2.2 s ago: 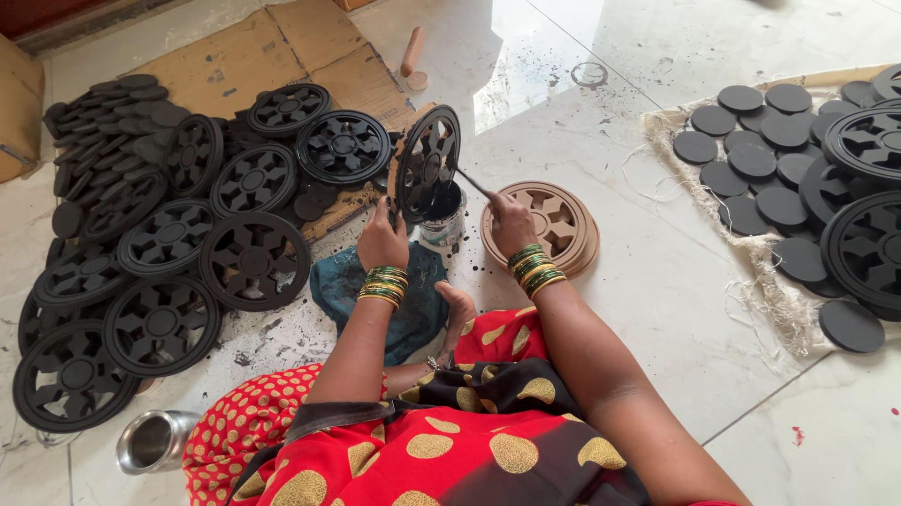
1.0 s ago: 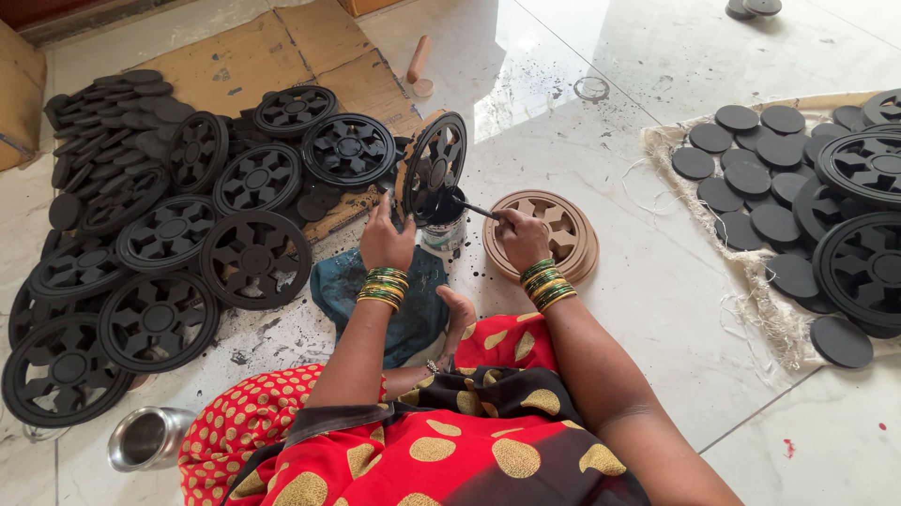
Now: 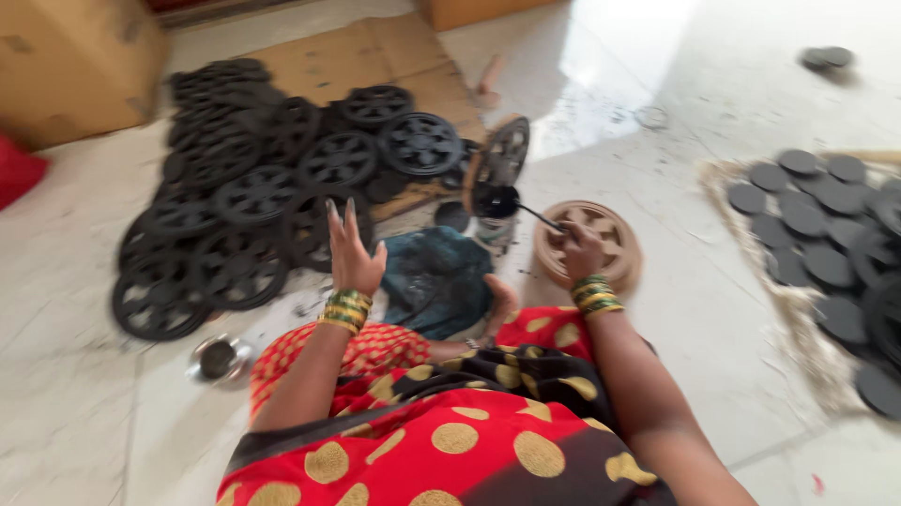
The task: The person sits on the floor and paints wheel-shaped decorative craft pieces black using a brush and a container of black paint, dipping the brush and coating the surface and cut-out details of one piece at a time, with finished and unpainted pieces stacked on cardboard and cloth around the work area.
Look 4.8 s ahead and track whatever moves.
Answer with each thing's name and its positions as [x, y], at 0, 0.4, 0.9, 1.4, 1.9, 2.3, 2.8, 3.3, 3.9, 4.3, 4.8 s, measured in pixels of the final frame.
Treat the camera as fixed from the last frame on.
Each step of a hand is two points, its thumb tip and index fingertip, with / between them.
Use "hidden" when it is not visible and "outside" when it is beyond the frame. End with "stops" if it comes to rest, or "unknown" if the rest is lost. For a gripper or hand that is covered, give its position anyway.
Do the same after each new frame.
thin black paintbrush: [542, 219] [535, 219] [527, 251] [531, 231] [564, 207] [540, 181] [526, 159] [535, 151] [536, 181] [538, 176] [545, 181]
left hand: [388, 239]/[349, 192] [281, 362]/[232, 341] [238, 361]/[159, 349] [329, 261]/[304, 236] [436, 286]/[452, 272] [436, 259]/[454, 253] [437, 260]/[457, 253] [441, 263]/[460, 254] [437, 262]/[456, 252] [439, 259]/[456, 250] [442, 249]/[454, 239]
right hand: [566, 225]/[558, 211] [554, 217]/[547, 208] [558, 257]/[544, 243] [563, 233]/[547, 222] [591, 212]/[580, 202] [552, 184]/[550, 179] [522, 161]/[522, 164] [548, 155]/[546, 154] [551, 191]/[550, 186] [554, 190]/[557, 184] [560, 190]/[565, 185]

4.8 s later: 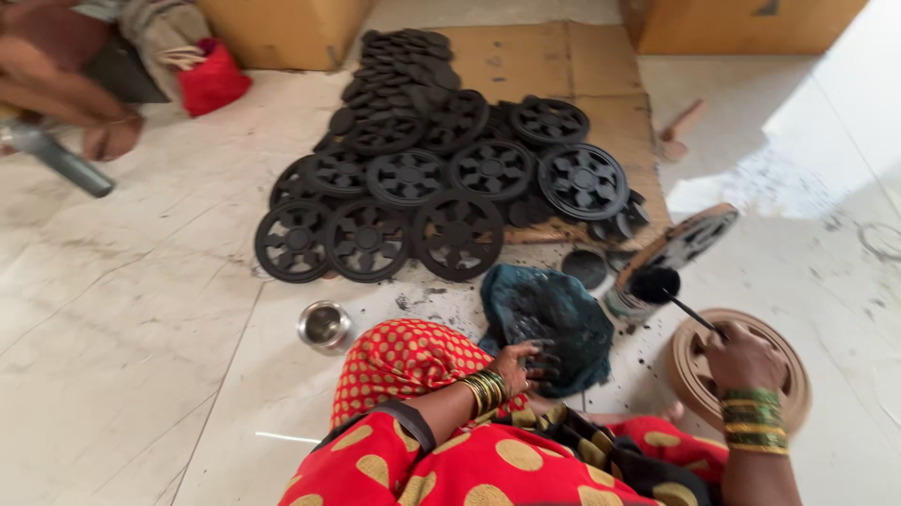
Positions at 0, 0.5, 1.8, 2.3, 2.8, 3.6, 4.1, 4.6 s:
thin black paintbrush: [693, 313] [685, 316] [716, 314] [744, 279] [767, 251] [732, 272] [776, 246] [803, 228]
left hand: [541, 343]/[558, 335] [542, 344]/[558, 335] [654, 264]/[641, 235] [648, 267]/[644, 247] stops
right hand: [709, 334]/[717, 328] [704, 330]/[707, 330] [750, 332]/[739, 329] [788, 317]/[777, 306] [801, 292]/[805, 276] [749, 313]/[760, 295] [801, 293]/[813, 269] [840, 260]/[846, 244]

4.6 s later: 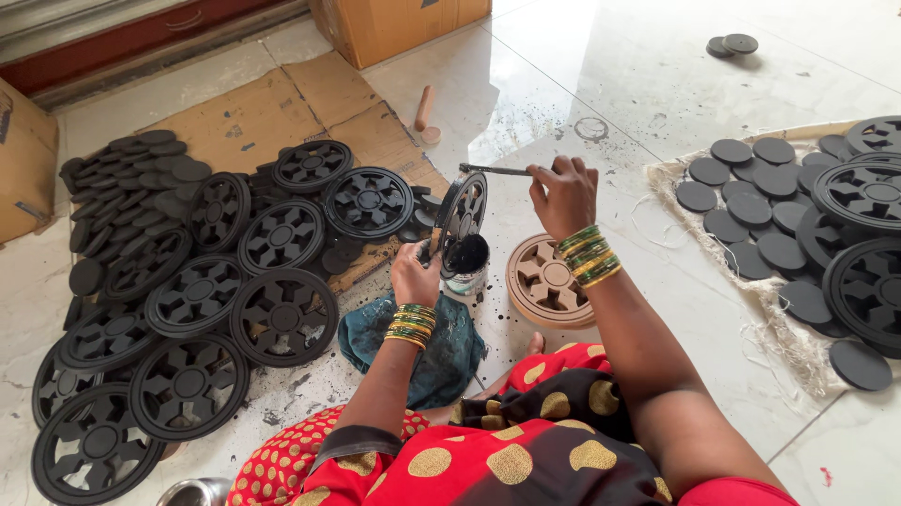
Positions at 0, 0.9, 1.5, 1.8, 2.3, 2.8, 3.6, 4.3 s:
thin black paintbrush: [503, 170] [512, 175] [512, 188] [521, 208] [491, 227] [490, 222] [490, 225] [493, 215]
right hand: [534, 180]/[530, 168] [540, 187]/[537, 177] [540, 205]/[538, 194] [545, 220]/[541, 212] [505, 244]/[503, 228] [501, 249]/[498, 233] [506, 243]/[504, 232] [521, 229]/[506, 218]

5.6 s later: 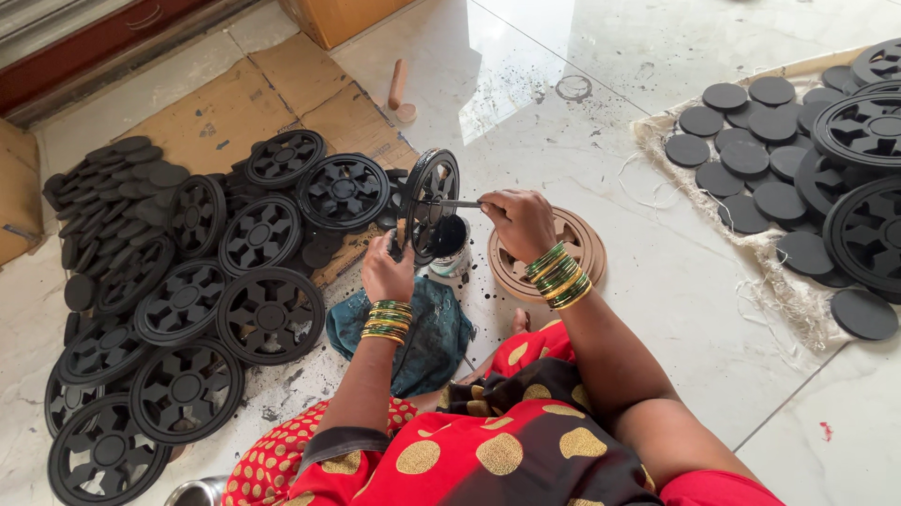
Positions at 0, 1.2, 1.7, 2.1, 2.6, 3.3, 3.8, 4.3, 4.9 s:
thin black paintbrush: [462, 204] [461, 202] [454, 235] [448, 248] [449, 250] [446, 246] [461, 245] [471, 243] [472, 242]
right hand: [483, 205]/[483, 203] [488, 211]/[481, 206] [488, 249]/[480, 239] [475, 277]/[464, 261] [466, 280]/[463, 262] [472, 275]/[468, 260] [478, 268]/[477, 255] [482, 252]/[477, 243] [495, 249]/[493, 246]

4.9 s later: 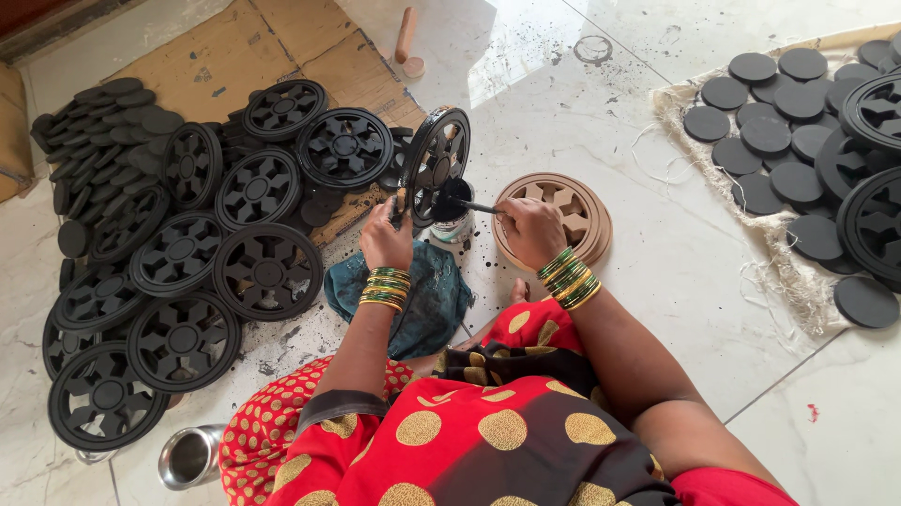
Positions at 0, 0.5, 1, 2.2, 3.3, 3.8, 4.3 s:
thin black paintbrush: [476, 207] [460, 219] [466, 217] [484, 179] [483, 204] [486, 183] [486, 182]
right hand: [499, 215]/[498, 211] [481, 232]/[473, 222] [482, 220]/[481, 216] [507, 198]/[507, 196] [500, 202]/[498, 201] [507, 195]/[507, 193] [506, 196]/[507, 193]

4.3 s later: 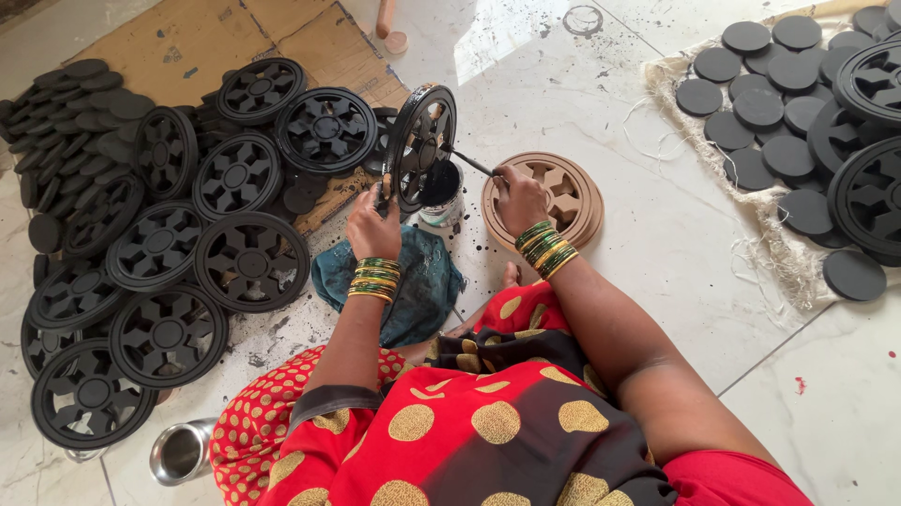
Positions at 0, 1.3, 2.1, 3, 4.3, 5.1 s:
thin black paintbrush: [473, 163] [470, 152] [445, 136] [454, 118] [459, 116] [467, 141]
right hand: [495, 177]/[495, 174] [492, 172]/[489, 159] [462, 159]/[457, 147] [480, 143]/[469, 128] [492, 140]/[479, 117] [490, 155]/[494, 143]

